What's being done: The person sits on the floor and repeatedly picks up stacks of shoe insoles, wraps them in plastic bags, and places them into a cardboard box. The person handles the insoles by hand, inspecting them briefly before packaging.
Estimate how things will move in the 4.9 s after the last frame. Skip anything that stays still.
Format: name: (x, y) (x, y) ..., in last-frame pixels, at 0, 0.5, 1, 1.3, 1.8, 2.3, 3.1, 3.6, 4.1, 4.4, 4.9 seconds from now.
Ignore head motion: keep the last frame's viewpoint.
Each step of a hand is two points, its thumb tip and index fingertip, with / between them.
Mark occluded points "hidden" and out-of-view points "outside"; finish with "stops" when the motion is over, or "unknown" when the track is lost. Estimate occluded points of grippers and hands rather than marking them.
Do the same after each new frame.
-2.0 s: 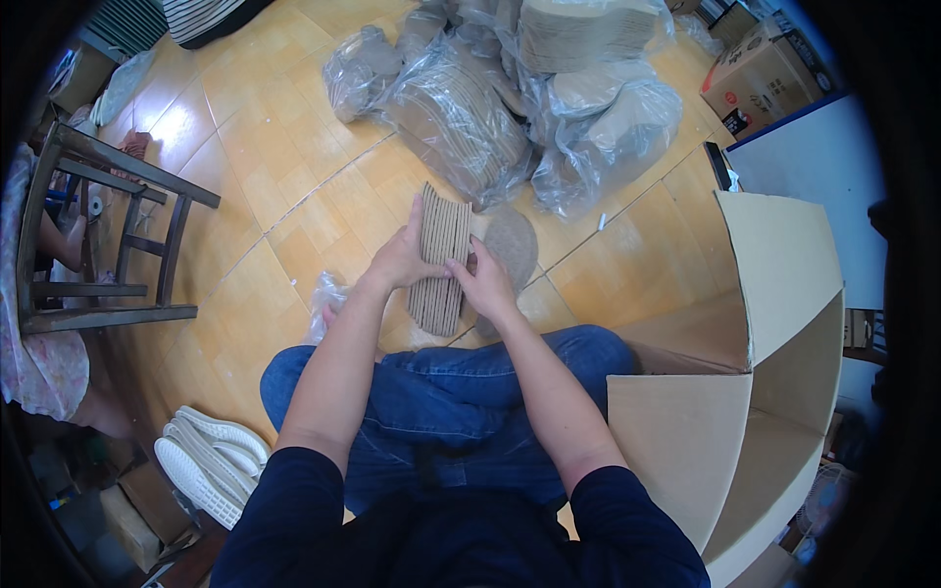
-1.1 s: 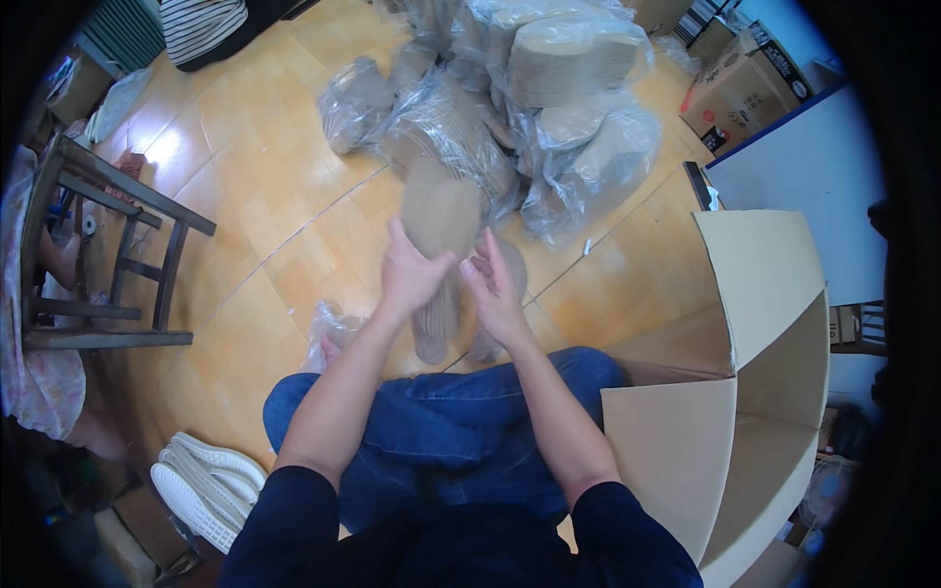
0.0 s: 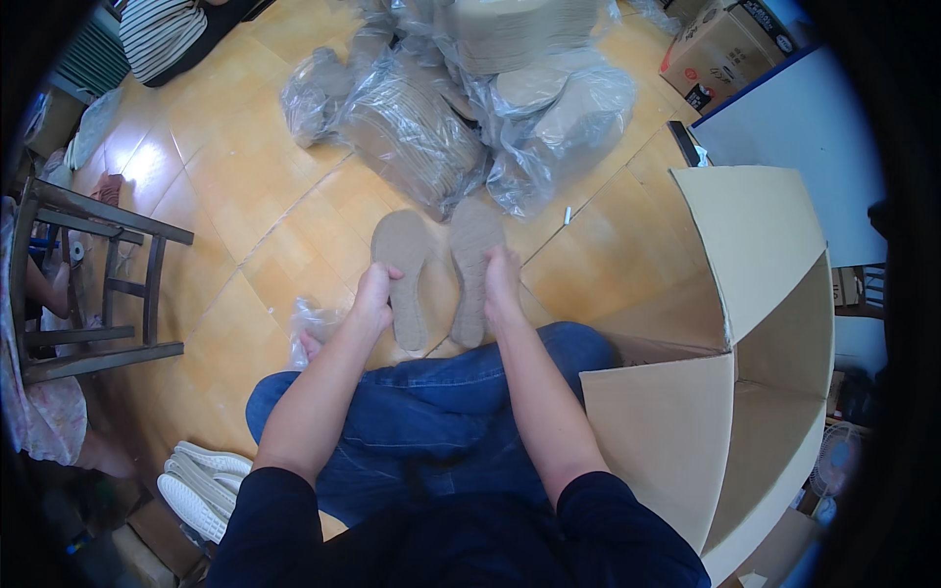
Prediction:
stack of tan insoles: (473, 268) (457, 270) (452, 210) (312, 223) (512, 375) (495, 364) (501, 339) (490, 353) (494, 367) stops
stack of tan insoles: (401, 273) (392, 276) (412, 408) stops
left hand: (398, 274)/(399, 261) (386, 272)/(364, 262) (384, 229)/(357, 220) (303, 252)/(346, 210) (448, 337)/(504, 297) (489, 359)/(509, 286) (485, 364)/(503, 267) (485, 369)/(501, 283) stops
right hand: (486, 247)/(491, 246) (456, 262)/(501, 253) (438, 230)/(514, 180) (301, 231)/(371, 99) (527, 362)/(506, 299) (556, 310)/(519, 279) (629, 275)/(527, 259) (664, 284)/(529, 270) (660, 288)/(527, 270) (657, 283)/(526, 271) (649, 282)/(524, 274)

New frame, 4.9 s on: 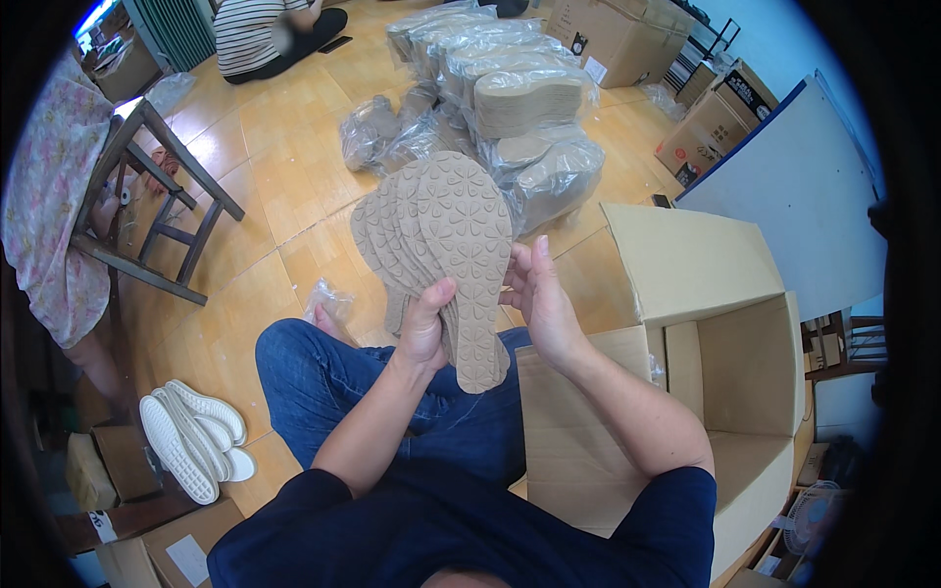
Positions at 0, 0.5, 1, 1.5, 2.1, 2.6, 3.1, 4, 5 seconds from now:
stack of tan insoles: (448, 256) (449, 255) (449, 256) (457, 254) (444, 261) (438, 262) (462, 261) (469, 249) (462, 243)
left hand: (448, 281)/(471, 248) (449, 280)/(473, 249) (447, 273)/(476, 249) (447, 271)/(470, 252) (468, 287)/(474, 258) (447, 272)/(466, 252) (461, 275)/(469, 250) (448, 270)/(470, 249) (435, 262)/(444, 236)
right hand: (545, 234)/(481, 243) (542, 235)/(480, 242) (537, 231)/(476, 241) (509, 235)/(506, 205) (553, 204)/(586, 172) (536, 211)/(546, 182) (493, 252)/(484, 251) (506, 233)/(505, 215) (494, 249)/(511, 215)

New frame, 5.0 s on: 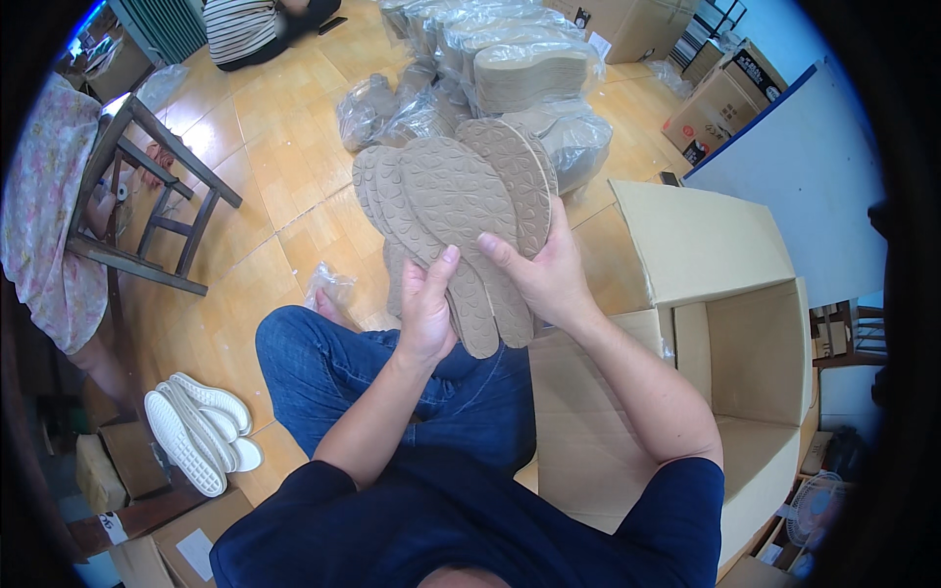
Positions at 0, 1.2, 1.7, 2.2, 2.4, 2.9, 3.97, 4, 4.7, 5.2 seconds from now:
stack of tan insoles: (465, 223) (497, 212) (464, 231) (471, 223) (470, 232) (466, 225) (432, 174) (431, 167) (441, 218) (462, 236)
left hand: (436, 244)/(446, 215) (427, 237)/(442, 213) (419, 239)/(432, 209) (444, 244)/(464, 219) (471, 257)/(451, 212) (429, 249)/(426, 213) (379, 230)/(418, 215) (373, 230)/(412, 214) (432, 237)/(447, 234) (466, 262)/(442, 246)
right hand: (499, 229)/(516, 193) (509, 217)/(524, 184) (494, 238)/(507, 211) (520, 218)/(530, 191) (508, 234)/(510, 199) (509, 228)/(507, 193) (519, 239)/(515, 209) (507, 252)/(499, 217) (529, 177)/(531, 137) (506, 276)/(495, 234)

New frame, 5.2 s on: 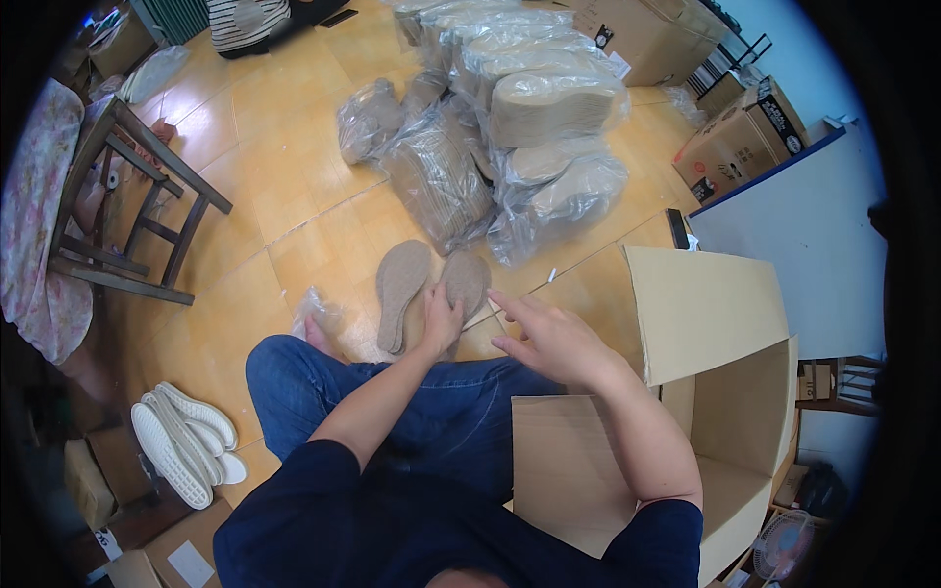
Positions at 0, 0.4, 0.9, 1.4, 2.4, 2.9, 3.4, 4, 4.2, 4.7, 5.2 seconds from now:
stack of tan insoles: (462, 291) (476, 312) (476, 312) (476, 312) (476, 312) (476, 312) (476, 312) (476, 312) (476, 312) (476, 312) hidden
stack of tan insoles: (398, 293) (402, 291) (397, 277) (517, 378) (464, 362) (462, 372) (476, 393) (466, 363) (437, 368) (436, 380) (485, 371)
left hand: (461, 297)/(437, 276) (407, 282)/(372, 274) (401, 262)/(391, 247) (470, 350)/(470, 277) (424, 328)/(448, 273) (443, 329)/(437, 271) (447, 357)/(451, 280) (413, 327)/(439, 276) (398, 326)/(433, 269) (390, 330)/(422, 273) (439, 327)/(440, 276)
right hand: (503, 342)/(497, 294) (499, 329)/(497, 285) (513, 294)/(523, 249) (549, 295)/(520, 267) (579, 254)/(574, 222) (563, 263)/(581, 226) (539, 298)/(580, 229) (497, 325)/(500, 279) (556, 268)/(554, 239) (572, 278)/(541, 239) (550, 284)/(513, 269)

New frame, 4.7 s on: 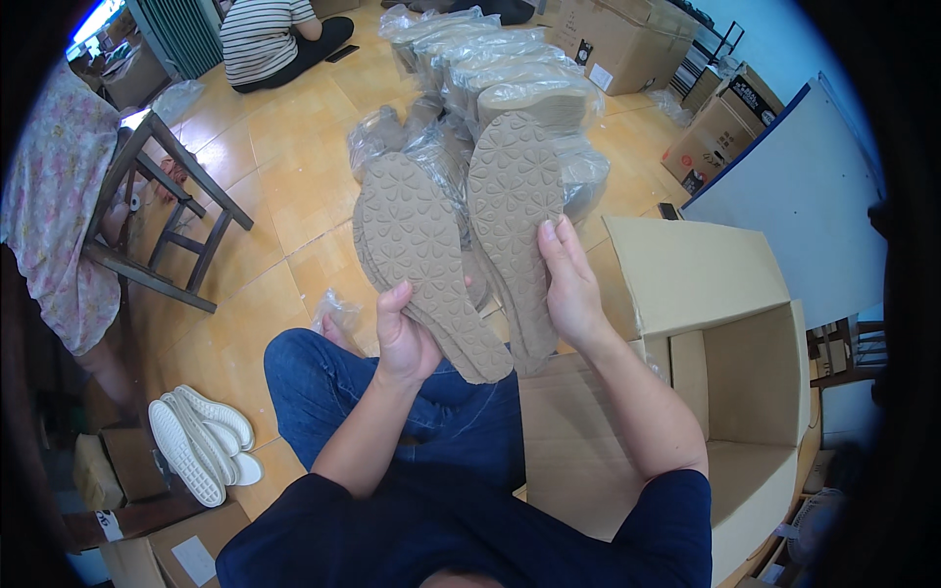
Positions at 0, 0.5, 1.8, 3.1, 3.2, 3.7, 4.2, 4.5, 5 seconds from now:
stack of tan insoles: (426, 262) (465, 259) (455, 259) (408, 250) (411, 247) (521, 248) (508, 246) (477, 252) (531, 222)
left hand: (397, 278)/(424, 239) (439, 280)/(440, 245) (404, 268)/(407, 239) (406, 270)/(376, 232) (411, 268)/(378, 231) (375, 270)/(424, 245) (388, 256)/(422, 229) (379, 258)/(410, 229) (385, 258)/(425, 230)
right hand: (545, 221)/(519, 201) (527, 228)/(497, 223) (517, 236)/(495, 225) (565, 212)/(545, 201) (550, 222)/(531, 218) (547, 219)/(524, 209) (545, 216)/(519, 208) (536, 228)/(512, 216) (574, 207)/(546, 198)

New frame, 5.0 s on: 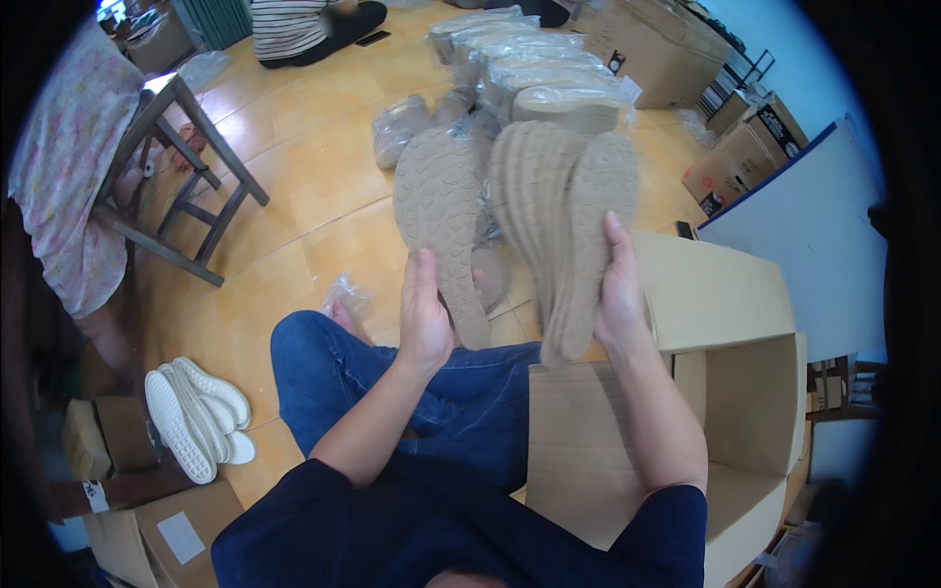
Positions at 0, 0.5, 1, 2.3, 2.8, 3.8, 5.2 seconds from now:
stack of tan insoles: (493, 276) (493, 276) (493, 276) (480, 301) (468, 296) (442, 307) (524, 251)
stack of tan insoles: (563, 228) (448, 271) (396, 248) (388, 228) (404, 233) (443, 291) (504, 178)
left hand: (415, 249)/(456, 224) (408, 259)/(449, 249) (391, 228)/(382, 229) (361, 212)/(394, 206) (382, 215)/(409, 207) (432, 325)/(439, 265) (473, 266)/(414, 165)
right hand: (606, 218)/(577, 206) (603, 228)/(578, 218) (490, 198)/(490, 193) (486, 287)/(517, 296) (468, 280)/(504, 288) (471, 277)/(480, 272) (556, 250)/(525, 232)

